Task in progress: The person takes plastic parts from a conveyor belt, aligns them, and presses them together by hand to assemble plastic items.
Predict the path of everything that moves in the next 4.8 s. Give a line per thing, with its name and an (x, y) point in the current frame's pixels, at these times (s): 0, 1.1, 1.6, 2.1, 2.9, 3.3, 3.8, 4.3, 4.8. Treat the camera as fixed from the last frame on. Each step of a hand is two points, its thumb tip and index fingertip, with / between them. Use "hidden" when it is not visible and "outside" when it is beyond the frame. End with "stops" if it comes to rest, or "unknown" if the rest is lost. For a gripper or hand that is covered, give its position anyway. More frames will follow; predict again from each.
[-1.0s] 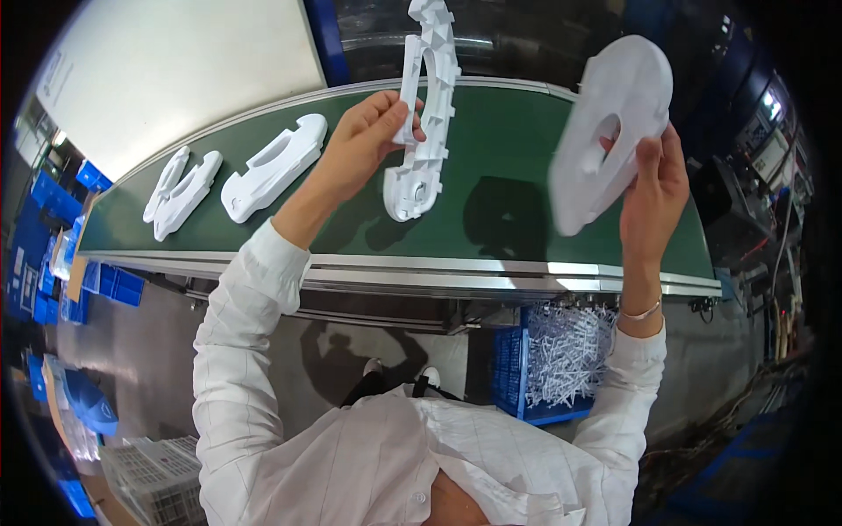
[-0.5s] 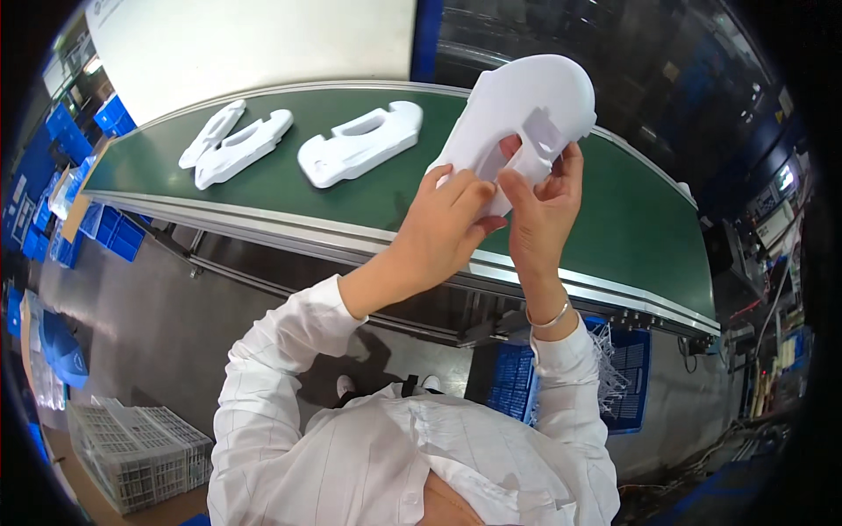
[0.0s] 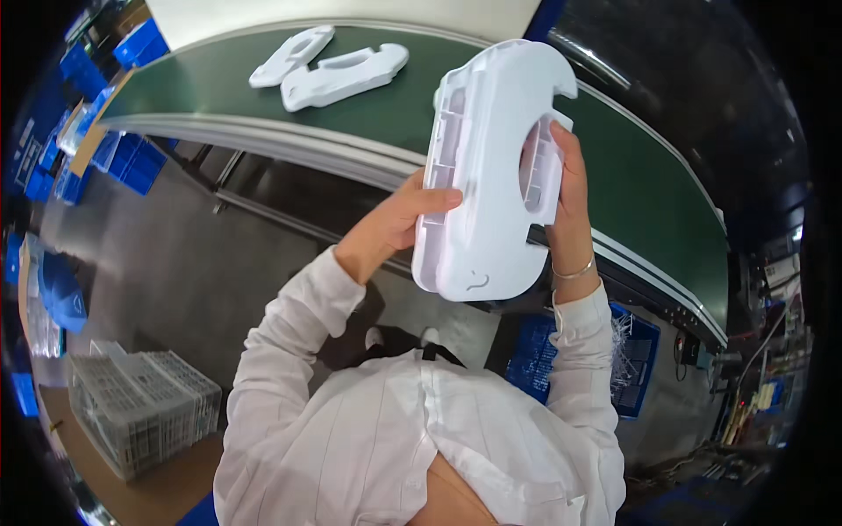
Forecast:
white ribbed plastic shell half: (443, 168) (420, 187) (423, 190) (422, 184) (432, 180) (434, 177) (433, 168) (436, 163) (444, 178)
white smooth plastic shell cover: (503, 166) (449, 185) (455, 187) (454, 181) (463, 180) (462, 174) (464, 166) (476, 161) (465, 177)
left hand: (459, 194)/(477, 164) (393, 140)/(418, 123) (390, 133)/(431, 126) (395, 131)/(430, 127) (402, 128)/(432, 124) (412, 129)/(427, 118) (414, 130)/(419, 111) (421, 131)/(417, 106) (421, 129)/(423, 107)
right hand: (559, 121)/(529, 118) (447, 161)/(453, 112) (452, 165)/(461, 116) (450, 166)/(461, 120) (462, 160)/(472, 117) (460, 155)/(467, 116) (466, 154)/(472, 118) (481, 156)/(491, 117) (466, 154)/(474, 115)

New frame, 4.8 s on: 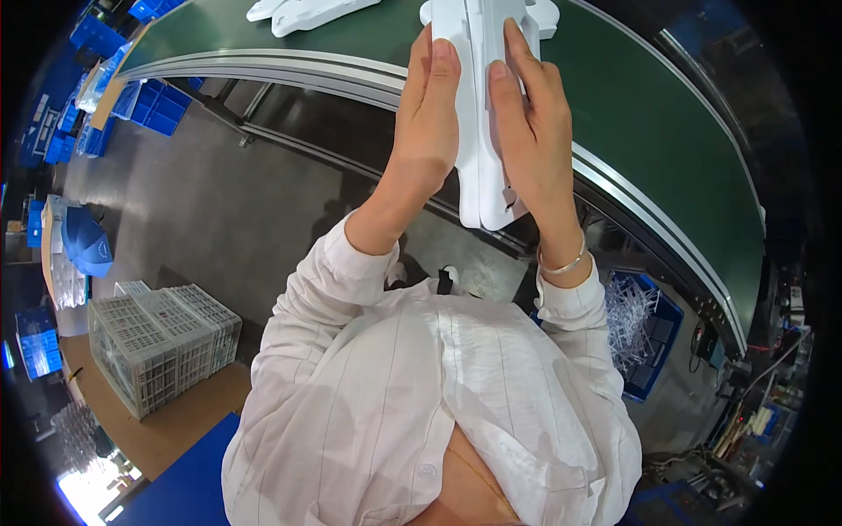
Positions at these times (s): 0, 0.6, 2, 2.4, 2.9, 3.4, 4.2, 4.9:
white ribbed plastic shell half: (467, 105) (409, 56) (372, 72) (349, 73) hidden hidden (380, 73) (426, 69)
white smooth plastic shell cover: (492, 105) (474, 68) (441, 90) (424, 90) (410, 74) (383, 63) (381, 87) (423, 78)
left hand: (437, 45)/(445, 26) (465, 93)/(463, 51) (410, 143)/(394, 87) (407, 141)/(389, 90) (393, 109)/(379, 77) (381, 96)/(374, 64) (403, 45)/(400, 67) (521, 133)/(453, 85)
right hand: (493, 78)/(506, 37) (533, 83)/(540, 63) (523, 75)/(508, 35) (474, 117)/(473, 81) (462, 133)/(461, 96) (474, 157)/(475, 128) (452, 154)/(472, 111) (467, 129)/(477, 94)

